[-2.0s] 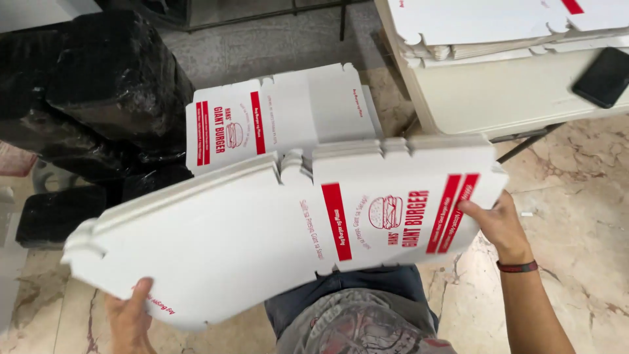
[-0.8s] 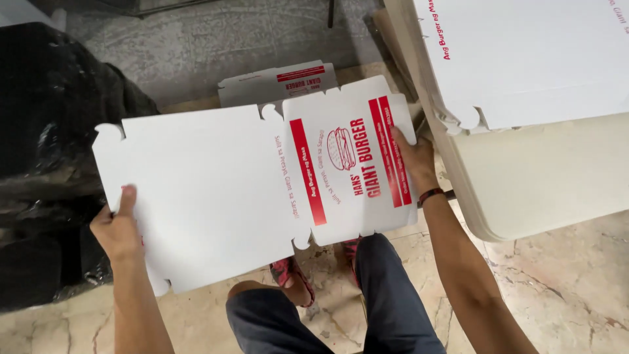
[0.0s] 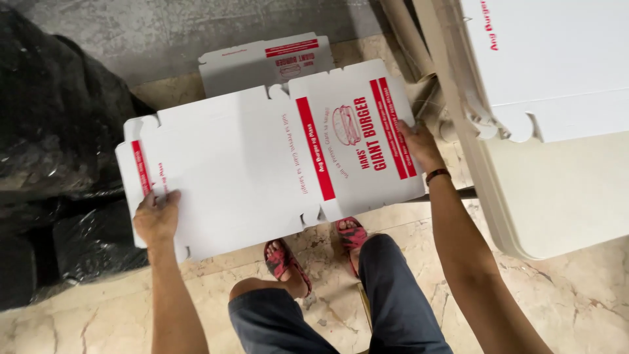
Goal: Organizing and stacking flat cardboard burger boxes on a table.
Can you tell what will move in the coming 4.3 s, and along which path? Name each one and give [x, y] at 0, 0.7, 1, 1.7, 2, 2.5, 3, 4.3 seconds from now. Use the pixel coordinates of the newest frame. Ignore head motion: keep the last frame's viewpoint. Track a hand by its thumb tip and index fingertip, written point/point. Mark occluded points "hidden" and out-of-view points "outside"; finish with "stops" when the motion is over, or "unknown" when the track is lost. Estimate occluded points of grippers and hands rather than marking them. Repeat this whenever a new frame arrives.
bundle of flat white burger boxes: [278, 160] [284, 157] [281, 164] [282, 157] [278, 161] [207, 169] stops
bundle of flat white burger boxes: [560, 59] [560, 59] [560, 59] [560, 59] [560, 59] [560, 59] [560, 59] outside
left hand: [178, 192]/[161, 192] [178, 191]/[151, 189] [169, 201]/[138, 198] [163, 229]/[158, 219] [153, 231]/[159, 219] [390, 179]/[352, 114] [606, 134]/[602, 100] outside
right hand: [392, 117]/[404, 127] [387, 121]/[404, 129] [385, 129]/[405, 136] [402, 128]/[407, 135] [404, 130]/[410, 135] [401, 283]/[424, 250] [414, 287]/[436, 250] outside

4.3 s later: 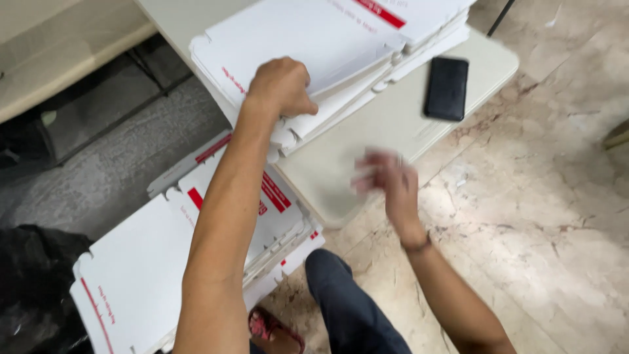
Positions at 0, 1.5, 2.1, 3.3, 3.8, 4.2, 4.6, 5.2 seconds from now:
bundle of flat white burger boxes: [339, 39] [305, 163] [306, 171] [300, 174] [301, 174] [306, 178] [295, 189] [286, 139]
black smartphone: [446, 88] [446, 88] [450, 71] [456, 77] [461, 65] [455, 67] stops
left hand: [312, 109]/[303, 86] [190, 227]/[195, 226] [184, 236]/[191, 228] [186, 250]/[183, 240] [184, 244]/[186, 235] [191, 243]/[197, 235] [182, 254]/[189, 241] [124, 248]/[110, 235]
right hand: [385, 160]/[364, 157] [337, 250]/[332, 277] [443, 70]/[473, 68] [459, 49]/[486, 57] [468, 65]/[469, 42] [403, 53]/[421, 44] [387, 62]/[417, 66] outside/[493, 10]

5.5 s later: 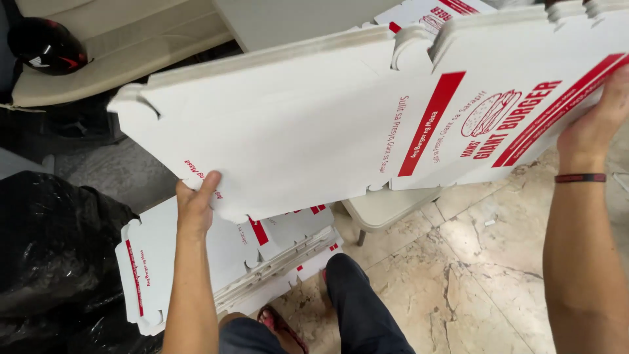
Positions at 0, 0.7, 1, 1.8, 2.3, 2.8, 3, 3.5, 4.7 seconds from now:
bundle of flat white burger boxes: [378, 123] [379, 114] [377, 136] [326, 251] outside outside outside outside outside
left hand: [214, 175]/[209, 159] [205, 168]/[198, 152] [206, 175]/[186, 151] [97, 348]/[87, 311] outside outside outside outside outside
right hand: [628, 70]/[604, 48] outside/[596, 51] [624, 79]/[595, 60] [604, 160]/[567, 151] [323, 317]/[352, 318] [333, 280]/[363, 274] [319, 276]/[342, 242] [278, 269]/[306, 261] outside

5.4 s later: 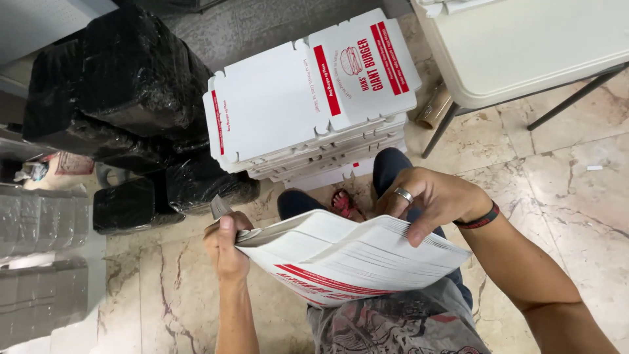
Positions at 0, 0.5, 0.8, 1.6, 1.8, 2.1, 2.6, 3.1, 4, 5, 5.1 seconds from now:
bundle of flat white burger boxes: [339, 256] [339, 260] [342, 251] [343, 256] [342, 260] [341, 258] [339, 256] [341, 253] [316, 244] [320, 250] [325, 250]
left hand: [224, 218]/[253, 238] [220, 234]/[251, 256] [221, 236]/[251, 257] [219, 245]/[248, 264] [219, 245]/[248, 264] [217, 247]/[248, 266] [221, 244]/[249, 263] [221, 243]/[248, 262] [212, 232]/[236, 251] [215, 244]/[241, 260] [218, 245]/[245, 260]
right hand: [406, 248]/[381, 233] [398, 235]/[368, 219] [405, 227]/[377, 213] [390, 223]/[372, 205] [409, 256]/[371, 230] [401, 257]/[373, 226] [402, 243]/[372, 228] [399, 254]/[374, 223] [357, 236]/[336, 206] [359, 237]/[343, 222] [359, 226]/[342, 227]

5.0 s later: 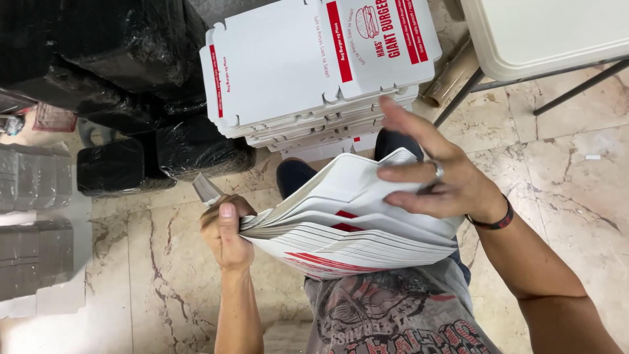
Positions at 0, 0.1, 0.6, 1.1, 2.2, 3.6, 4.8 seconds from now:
bundle of flat white burger boxes: [344, 218] [349, 218] [357, 218] [354, 217] [355, 212] [345, 222] [344, 220]
left hand: [227, 206]/[252, 226] [231, 208]/[257, 226] [234, 215]/[259, 233] [232, 216]/[256, 235] [240, 209]/[265, 224] [247, 205]/[267, 224] [249, 204]/[269, 223]
right hand: [388, 206]/[376, 189] [389, 195]/[375, 194] [406, 258]/[382, 203] [401, 249]/[380, 202] [401, 242]/[378, 200] [391, 214]/[370, 210] [387, 250]/[367, 208]

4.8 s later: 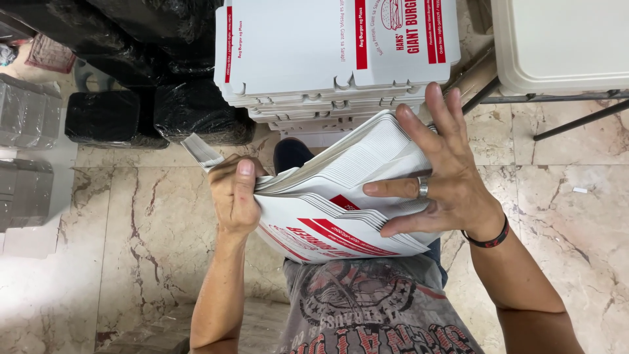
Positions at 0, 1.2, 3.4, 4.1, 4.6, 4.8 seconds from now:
bundle of flat white burger boxes: [339, 197] [334, 178] [348, 169] [345, 163] [370, 228] [357, 216]
left hand: [246, 165]/[262, 189] [419, 97]/[401, 116] [235, 152]/[234, 146] [189, 164]/[187, 156] [192, 194]/[191, 162] [188, 188]/[203, 164]
right hand: [377, 233]/[366, 187] [448, 162]/[473, 136] [489, 141]/[493, 154] [535, 147]/[535, 143] [527, 199]/[538, 171] [519, 186]/[529, 167]

